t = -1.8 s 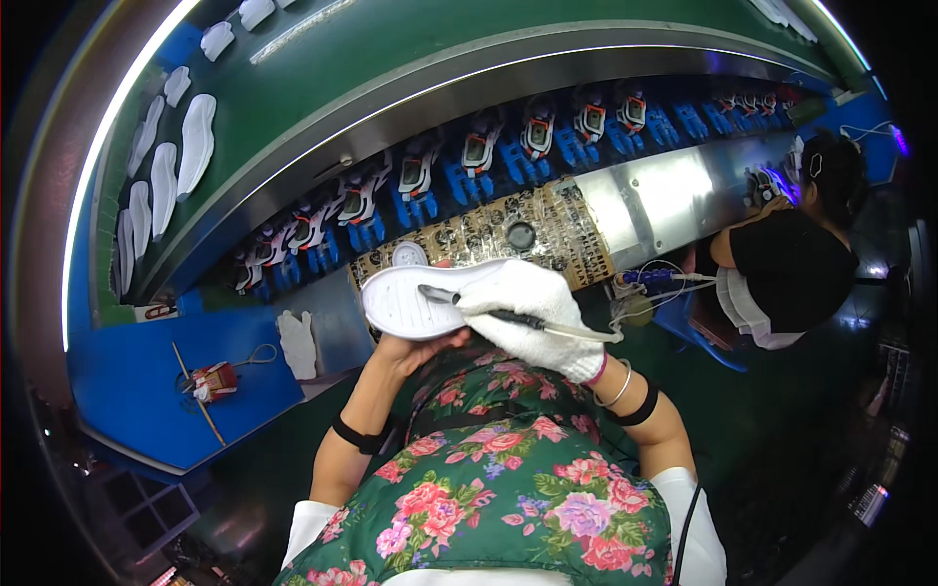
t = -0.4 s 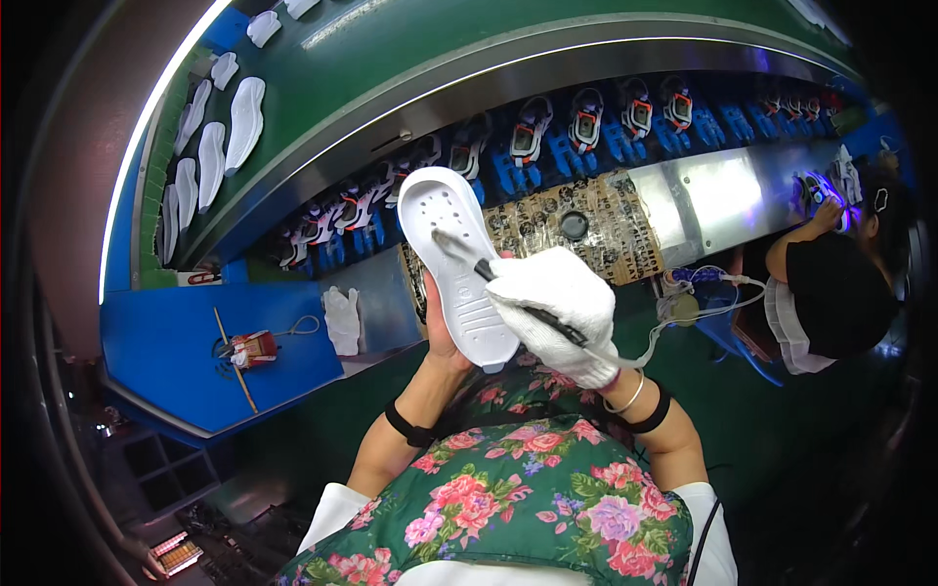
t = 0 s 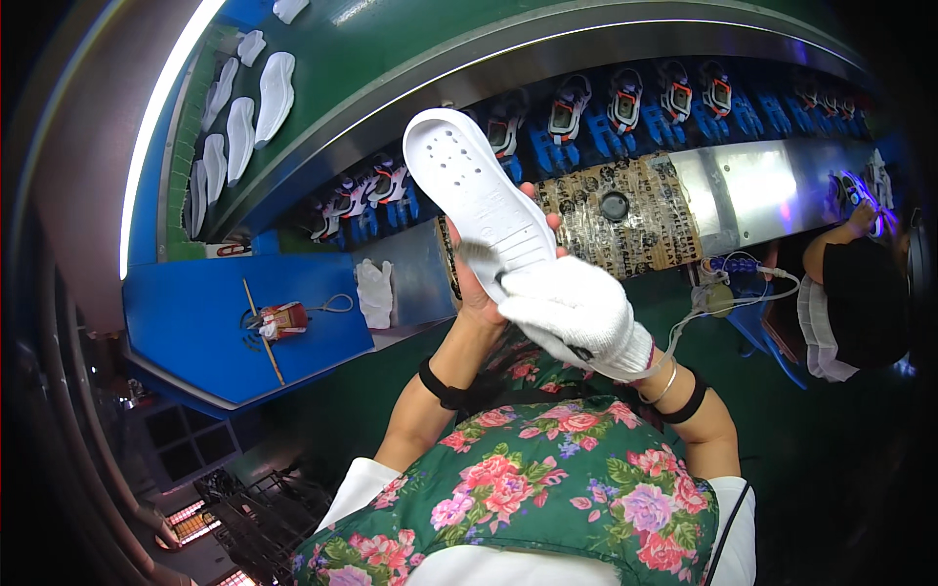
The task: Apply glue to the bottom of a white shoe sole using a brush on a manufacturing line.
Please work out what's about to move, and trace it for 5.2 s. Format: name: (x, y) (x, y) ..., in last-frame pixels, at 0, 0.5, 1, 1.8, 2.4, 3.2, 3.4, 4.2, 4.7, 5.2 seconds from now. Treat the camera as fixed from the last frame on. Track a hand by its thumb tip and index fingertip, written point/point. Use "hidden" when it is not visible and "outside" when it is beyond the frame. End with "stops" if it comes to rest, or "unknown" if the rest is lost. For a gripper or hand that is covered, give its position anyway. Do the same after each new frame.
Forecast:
glue brush with black handle: (525, 297) (547, 282) (534, 310) (569, 227) (585, 242) (678, 246) (693, 246) (708, 193) (660, 207) (625, 243)
white shoe sole: (479, 205) (480, 184) (507, 176) (529, 194) (397, 149) hidden hidden hidden hidden hidden
white shoe sole: hidden hidden hidden hidden hidden hidden hidden (522, 139) (595, 220) (586, 237)
left hand: (438, 218)/(517, 186) (421, 199)/(518, 175) (440, 188)/(533, 171) (473, 188)/(545, 183) (321, 180)/(422, 127) outside outside (537, 153)/(521, 129) (511, 196)/(610, 183) (514, 212)/(596, 196)
right hand: (527, 320)/(514, 307) (541, 313)/(533, 298) (555, 340)/(527, 327) (573, 235)/(570, 222) (606, 248)/(601, 226) (677, 243)/(678, 230) (696, 250)/(699, 237) (721, 201)/(717, 176) (656, 228)/(661, 197) (631, 265)/(625, 236)

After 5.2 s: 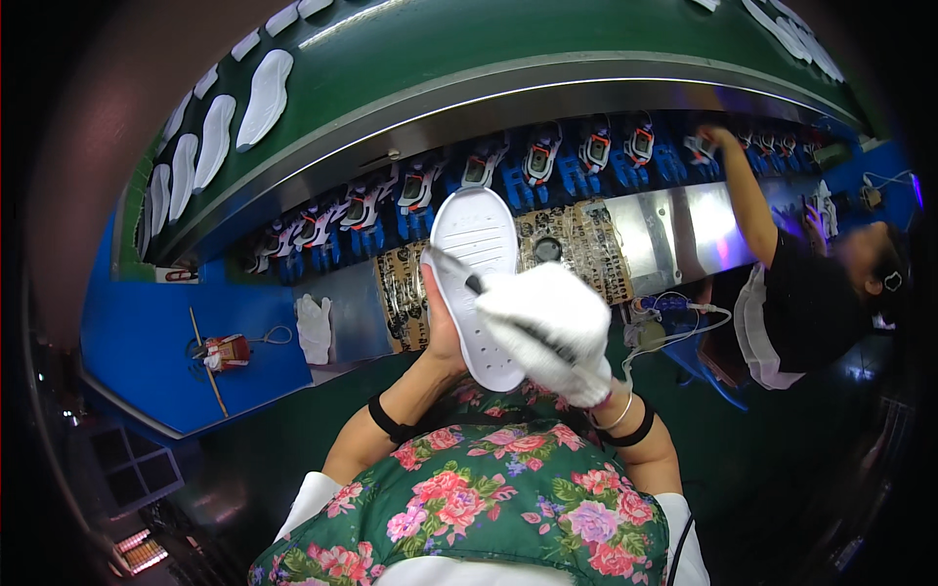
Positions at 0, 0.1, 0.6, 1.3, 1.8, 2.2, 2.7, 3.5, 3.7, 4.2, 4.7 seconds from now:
glue brush with black handle: (495, 299) (520, 264) (491, 310) (506, 320) (493, 356) (494, 370) (559, 277) (582, 251) (565, 270) (559, 291) (551, 314)
white shoe sole: (482, 287) (480, 294) (473, 285) (446, 252) (454, 245) (479, 256) (497, 271) (525, 267) (533, 273) (504, 249) (504, 220)
left hand: (416, 266)/(497, 248) (412, 267)/(498, 248) (410, 264)/(479, 243) (382, 240)/(485, 256) (384, 222)/(481, 215) (425, 208)/(517, 235) (483, 245)/(521, 235) (475, 265)/(545, 258) (490, 274)/(545, 269) (464, 245)/(536, 226) (445, 223)/(544, 203)
right hand: (503, 317)/(492, 294) (514, 305)/(506, 277) (500, 328)/(490, 314) (512, 347)/(503, 328) (502, 373)/(490, 363) (506, 392)/(490, 381) (561, 289)/(560, 271) (578, 280)/(581, 251) (567, 308)/(557, 279) (563, 301)/(562, 284) (553, 342)/(550, 325)

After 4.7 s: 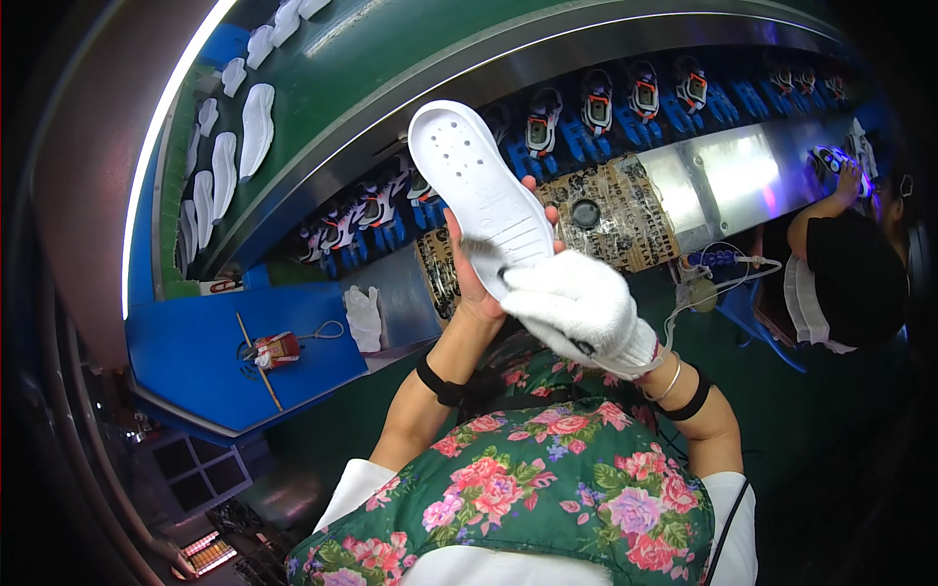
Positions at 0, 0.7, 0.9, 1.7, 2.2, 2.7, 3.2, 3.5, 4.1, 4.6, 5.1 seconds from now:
glue brush with black handle: (523, 287) (542, 319) (544, 290) (581, 191) (631, 216) (589, 251) (654, 238) (676, 246) (652, 227) (640, 201) (620, 204)
white shoe sole: (482, 201) (508, 185) (520, 186) (518, 213) (392, 179) hidden hidden hidden hidden hidden hidden
white shoe sole: hidden hidden hidden hidden hidden hidden hidden hidden (434, 67) (567, 212) (578, 250)
left hand: (428, 213)/(519, 177) (438, 189)/(538, 179) (449, 185)/(542, 177) (469, 207)/(539, 204) (316, 232)/(402, 154) (271, 147)/(313, 101) outside outside (422, 121)/(393, 104) (531, 207)/(576, 194) (500, 230)/(589, 202)
right hand: (532, 314)/(519, 298) (547, 335)/(540, 325) (553, 314)/(541, 302) (581, 207)/(576, 188) (627, 230)/(622, 208) (594, 255)/(591, 240) (654, 240)/(656, 228) (683, 251)/(684, 239) (648, 229)/(645, 215) (649, 216)/(641, 192) (625, 246)/(617, 213)

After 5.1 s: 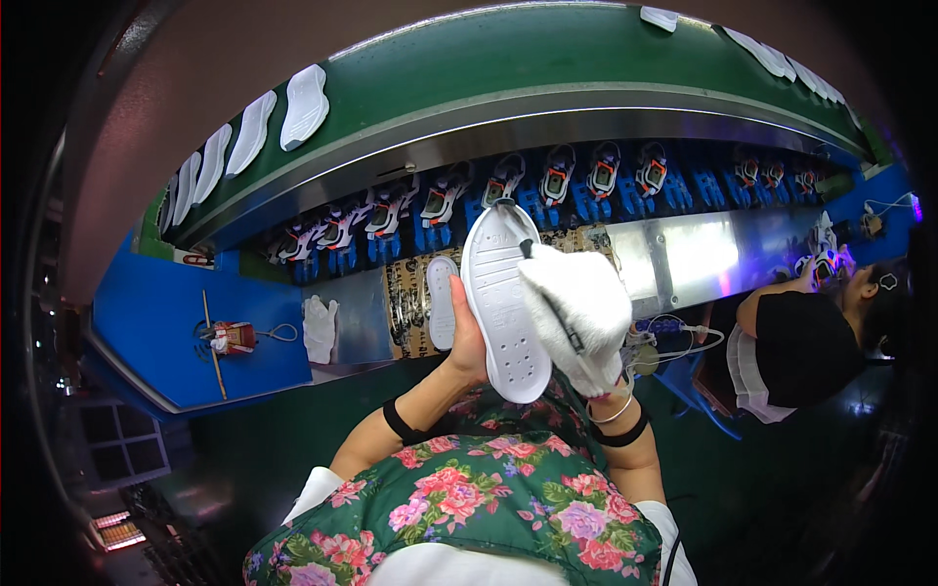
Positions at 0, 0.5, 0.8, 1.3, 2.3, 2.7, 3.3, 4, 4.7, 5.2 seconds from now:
glue brush with black handle: (538, 267) (491, 315) (498, 310) (505, 325) (512, 345) (493, 365) (555, 293) (568, 303) (538, 317) (562, 326)
white shoe sole: (506, 302) (488, 315) (481, 312) (466, 295) (453, 267) (490, 275) (513, 294) (510, 283) (510, 289) (498, 269)
left hand: (442, 273)/(525, 262) (435, 284)/(500, 273) (424, 282)/(493, 269) (405, 273)/(490, 263) (392, 242)/(478, 249) (440, 222)/(521, 256) (503, 274)/(532, 273) (455, 279)/(528, 273) (474, 288)/(530, 276) (456, 266)/(536, 254)
right hand: (538, 303)/(532, 274) (504, 337)/(496, 318) (501, 338)/(490, 321) (506, 351)/(499, 334) (506, 374)/(502, 362) (500, 386)/(488, 376) (558, 305)/(557, 290) (566, 318)/(572, 301) (544, 343)/(540, 323) (553, 342)/(556, 330)

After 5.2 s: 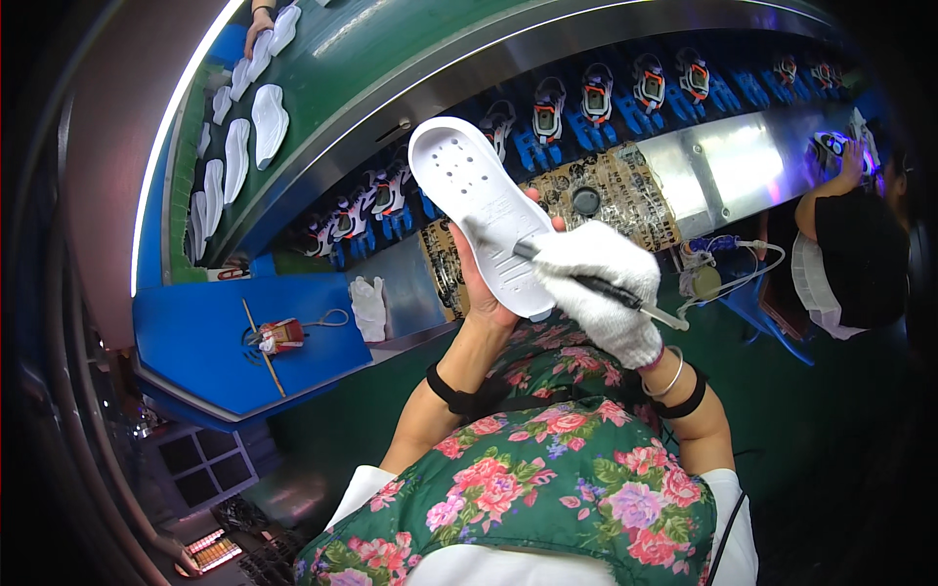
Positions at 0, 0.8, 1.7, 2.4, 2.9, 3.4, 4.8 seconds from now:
glue brush with black handle: (548, 262) (537, 313) (546, 291) (531, 297) (600, 230) (621, 219) (642, 195)
white shoe sole: (485, 217) (491, 189) (511, 179) (494, 186) (368, 147) hidden hidden
left hand: (440, 224)/(523, 192) (435, 195)/(527, 175) (461, 185)/(535, 176) (450, 183)/(518, 170) (299, 192)/(389, 118) (326, 72)/(375, 55) (471, 188)/(467, 147)
right hand: (543, 282)/(540, 267) (543, 318)/(538, 305) (546, 307)/(542, 291) (541, 296)/(530, 281) (609, 237)/(603, 219) (629, 220)/(628, 208) (657, 194)/(651, 176)

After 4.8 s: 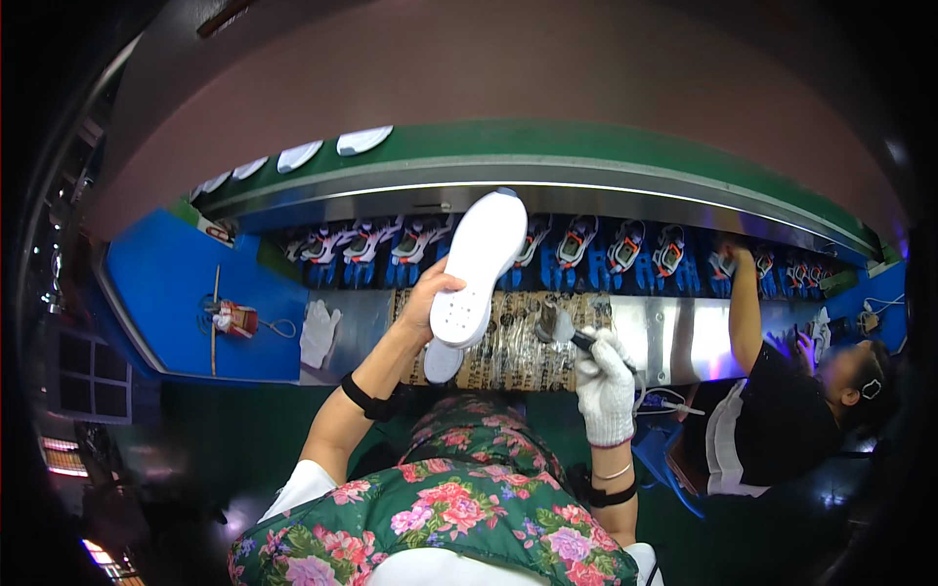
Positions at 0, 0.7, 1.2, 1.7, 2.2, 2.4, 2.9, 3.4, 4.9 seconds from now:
glue brush with black handle: (586, 344) (551, 332) (501, 359) (538, 345) (514, 383) (548, 360) (529, 386) (534, 385) (584, 393)
white shoe sole: (478, 267) (500, 341) (503, 344) (489, 358) (506, 355) (519, 350) (520, 317) (514, 298) (531, 345)
left hand: (462, 288)/(471, 252) (440, 309)/(532, 329) (455, 317)/(521, 316) (444, 325)/(515, 326) (452, 321)/(525, 324) (466, 310)/(542, 319) (471, 290)/(550, 322) (466, 267)/(541, 289) (490, 316)/(540, 329)
right hand: (598, 348)/(599, 333) (543, 341)/(549, 321) (507, 379)/(505, 357) (525, 375)/(526, 354) (523, 397)/(520, 382) (541, 386)/(542, 371) (534, 401)/(534, 387) (528, 402)/(529, 388) (578, 403)/(587, 391)

